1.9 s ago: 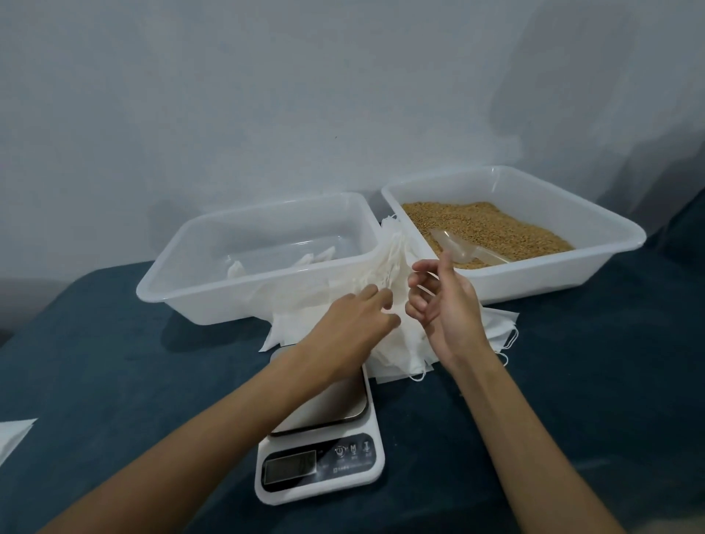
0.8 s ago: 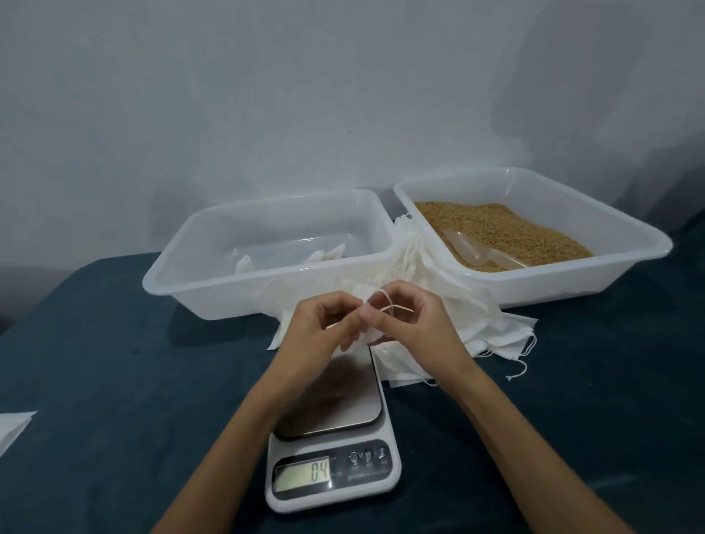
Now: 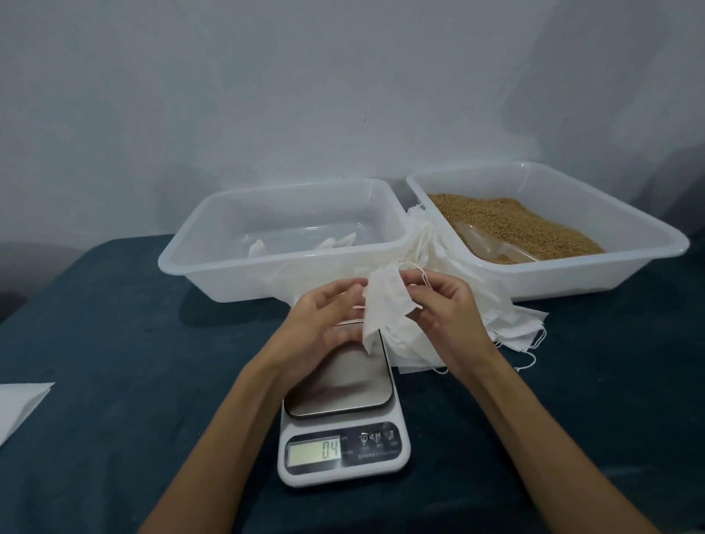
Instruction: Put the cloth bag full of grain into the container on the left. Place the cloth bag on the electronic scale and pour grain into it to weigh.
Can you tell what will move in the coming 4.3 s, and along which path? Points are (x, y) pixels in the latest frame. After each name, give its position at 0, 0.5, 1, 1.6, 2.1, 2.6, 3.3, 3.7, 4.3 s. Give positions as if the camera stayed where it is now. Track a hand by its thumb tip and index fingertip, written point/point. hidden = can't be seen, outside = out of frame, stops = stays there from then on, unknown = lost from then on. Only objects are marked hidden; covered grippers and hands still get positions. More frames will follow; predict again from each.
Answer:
white drawstring cloth bag: (386, 305) (370, 296) (370, 290) (377, 291) (369, 315) (366, 328) (347, 311) (339, 308) (337, 307)
left hand: (364, 290)/(376, 286) (350, 289)/(348, 286) (345, 282)/(352, 293) (345, 278)/(349, 311) (337, 310)/(334, 344) (385, 341)/(377, 306) (381, 315)/(362, 290) (372, 311)/(357, 291) (372, 312)/(356, 293)
right hand: (400, 288)/(387, 282) (393, 282)/(397, 290) (392, 278)/(398, 297) (407, 267)/(398, 299) (394, 287)/(395, 306) (354, 306)/(370, 332) (512, 263)/(526, 242) (546, 242)/(539, 238) (532, 243)/(532, 239)

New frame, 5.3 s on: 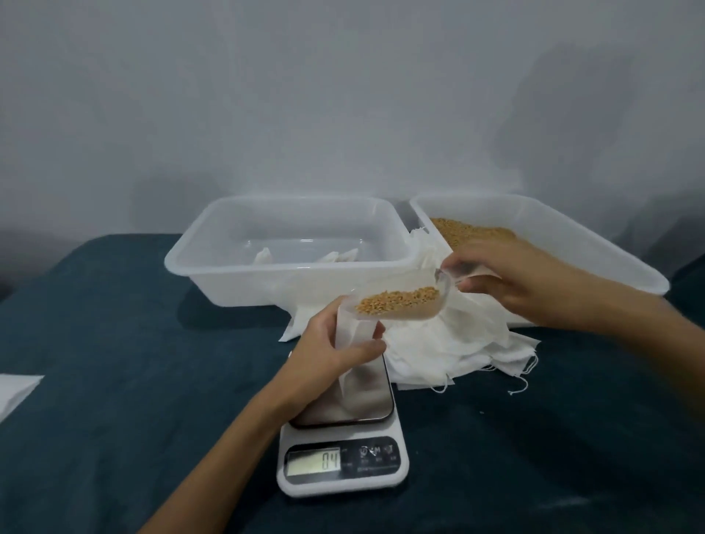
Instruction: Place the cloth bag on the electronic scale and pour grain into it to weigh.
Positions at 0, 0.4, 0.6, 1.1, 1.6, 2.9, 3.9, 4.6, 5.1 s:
right hand: (457, 282)/(442, 274) (468, 267)/(446, 255) (467, 267)/(444, 257) (462, 264)/(438, 254) stops

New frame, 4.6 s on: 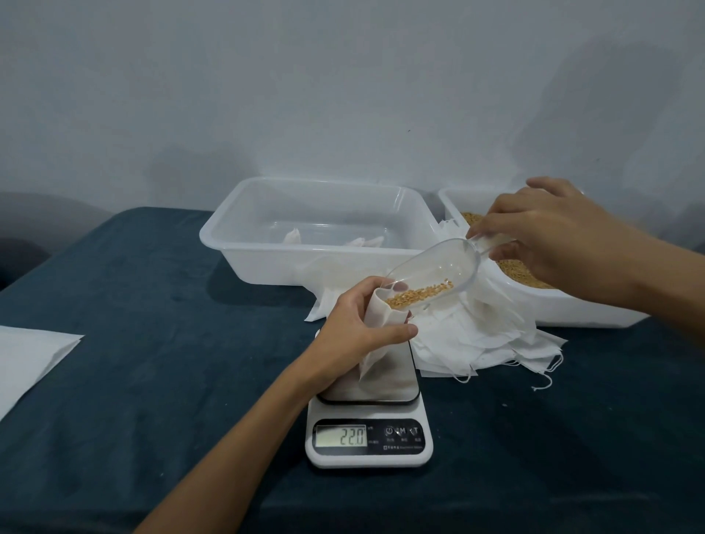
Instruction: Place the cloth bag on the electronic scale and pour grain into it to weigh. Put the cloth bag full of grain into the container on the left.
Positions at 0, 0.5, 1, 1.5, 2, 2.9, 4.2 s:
clear plastic scoop: (437, 273) (437, 272) (437, 272) (437, 271) (436, 271) (510, 235) (517, 266)
left hand: (414, 331)/(404, 291) (413, 331)/(402, 293) (414, 330)/(405, 291) (416, 330)/(408, 290) (414, 329)/(406, 290) (391, 303)/(400, 306) (407, 314)/(400, 262)
right hand: (496, 252)/(472, 239) (496, 254)/(474, 239) (496, 252)/(474, 238) (500, 250)/(477, 236) (497, 247)/(474, 234) (534, 248)/(552, 260) (432, 258)/(422, 273)

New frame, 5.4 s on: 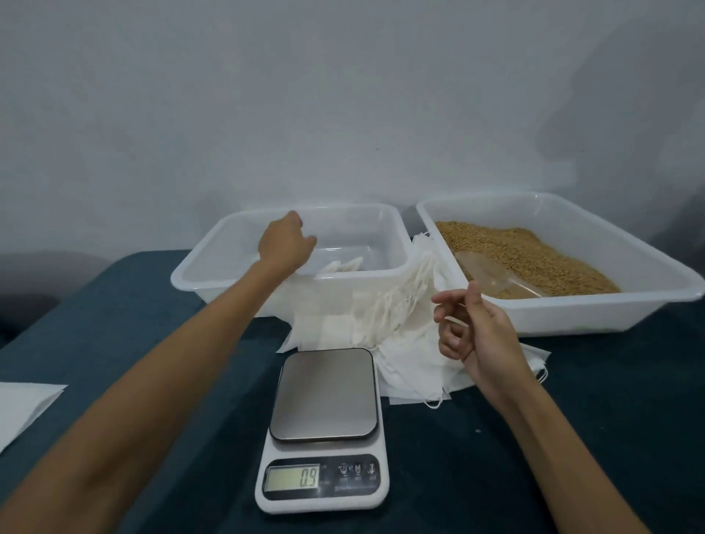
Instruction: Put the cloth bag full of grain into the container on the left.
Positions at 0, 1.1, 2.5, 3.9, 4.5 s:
left hand: (309, 236)/(297, 231) (326, 321)/(334, 302) (365, 321)/(356, 325) (352, 319)/(344, 292) (339, 308)/(342, 315)
right hand: (470, 281)/(432, 301) (415, 308)/(397, 323) (376, 328)/(389, 326) (398, 312)/(396, 313) (392, 313)/(389, 324)

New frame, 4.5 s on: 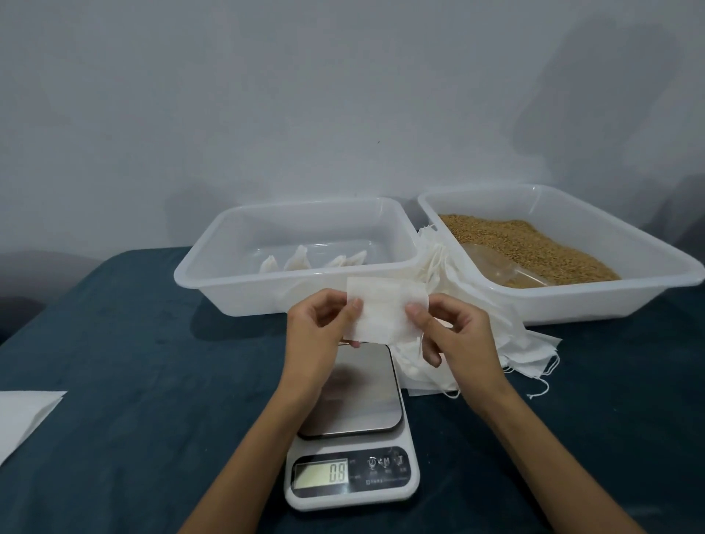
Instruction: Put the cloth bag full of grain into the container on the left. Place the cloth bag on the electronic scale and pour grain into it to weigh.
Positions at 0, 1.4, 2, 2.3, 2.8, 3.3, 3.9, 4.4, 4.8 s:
white drawstring cloth bag: (387, 310) (388, 316) (382, 307) (380, 312) (373, 335) (365, 364) (364, 353) (359, 351) (358, 351)
clear plastic scoop: (499, 266) (499, 266) (499, 266) (499, 266) (499, 266) (499, 266) (499, 266) (495, 262) (519, 256)
left hand: (357, 301)/(360, 308) (367, 311)/(375, 317) (363, 318)/(363, 302) (349, 304)/(351, 291) (409, 357)/(391, 316) (398, 348)/(395, 316) (402, 352)/(387, 325) (397, 347)/(381, 318) (395, 346)/(380, 316)
right hand: (413, 305)/(411, 316) (407, 308)/(426, 338) (400, 284)/(389, 303) (390, 285)/(387, 309) (328, 263)/(360, 342) (310, 273)/(356, 335) (491, 264)/(512, 260) (530, 279)/(534, 271) (566, 262)/(561, 255)

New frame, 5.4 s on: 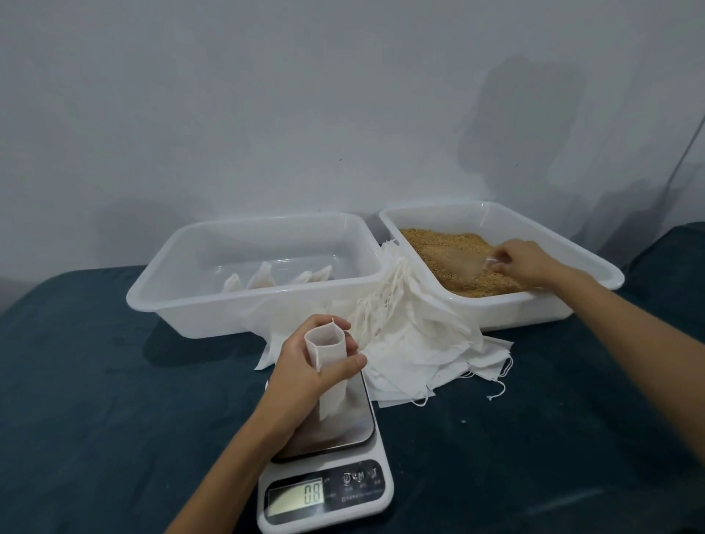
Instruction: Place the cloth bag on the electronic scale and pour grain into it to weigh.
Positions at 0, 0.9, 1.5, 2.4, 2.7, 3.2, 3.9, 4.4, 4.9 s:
clear plastic scoop: (460, 262) (375, 316) (366, 316) (367, 318) (366, 318) (366, 318) (365, 319) (366, 323) (404, 266)
left hand: (364, 358)/(349, 332) (365, 360)/(349, 339) (374, 367)/(357, 334) (374, 367)/(356, 333) (375, 367)/(355, 330) (374, 365)/(355, 330) (370, 365)/(354, 327) (366, 360)/(351, 323) (337, 333)/(352, 329)
right hand: (488, 265)/(496, 267) (442, 290)/(420, 283) (435, 274)/(412, 272) (433, 266)/(408, 259) (435, 268)/(409, 261) (435, 269)/(409, 262) (432, 268)/(409, 261) (437, 287)/(418, 285) (462, 271)/(448, 270)

